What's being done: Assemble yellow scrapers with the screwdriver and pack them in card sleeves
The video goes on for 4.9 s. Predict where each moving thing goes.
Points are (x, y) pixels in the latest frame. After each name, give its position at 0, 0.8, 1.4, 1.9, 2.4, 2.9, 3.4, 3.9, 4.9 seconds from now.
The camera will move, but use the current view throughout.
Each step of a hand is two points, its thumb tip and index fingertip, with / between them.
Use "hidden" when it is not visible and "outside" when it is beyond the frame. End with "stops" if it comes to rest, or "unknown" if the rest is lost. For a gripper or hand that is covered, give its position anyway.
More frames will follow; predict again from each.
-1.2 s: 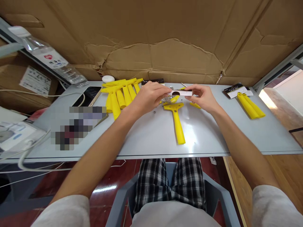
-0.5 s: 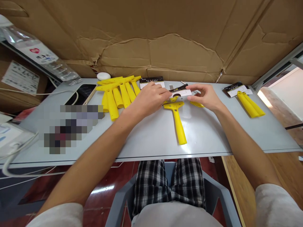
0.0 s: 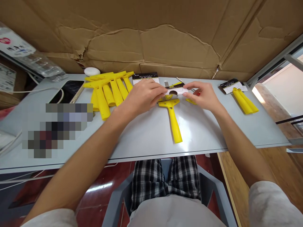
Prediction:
black and white card sleeve: (176, 90) (181, 124) (181, 125) (176, 140) (178, 131) (178, 131) (180, 128) (178, 128) (177, 120)
yellow scraper: (173, 119) (172, 119) (175, 117) (170, 113) (171, 114) (173, 117) (177, 121) (177, 121) (178, 132)
left hand: (164, 94)/(167, 94) (167, 109)/(172, 106) (168, 112)/(174, 115) (162, 103)/(169, 105) (164, 108)/(171, 110) (163, 109)/(171, 111) (167, 113)/(177, 116) (170, 110)/(180, 109) (184, 116)/(189, 111)
right hand: (182, 95)/(182, 90) (193, 132)/(192, 126) (193, 133)/(192, 128) (191, 143)/(189, 139) (192, 137)/(190, 133) (192, 136)/(191, 131) (193, 133)/(190, 128) (193, 133)/(189, 128) (188, 125)/(186, 120)

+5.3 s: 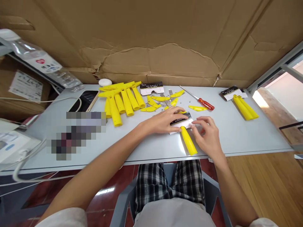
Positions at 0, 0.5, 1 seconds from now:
black and white card sleeve: (181, 122) (183, 119) (181, 114)
yellow scraper: (185, 132) (183, 129) (183, 125)
left hand: (181, 130)/(188, 120) (177, 126)/(185, 121) (178, 121)/(179, 113)
right hand: (191, 126)/(190, 125) (186, 137)/(181, 129) (188, 139)/(183, 130)

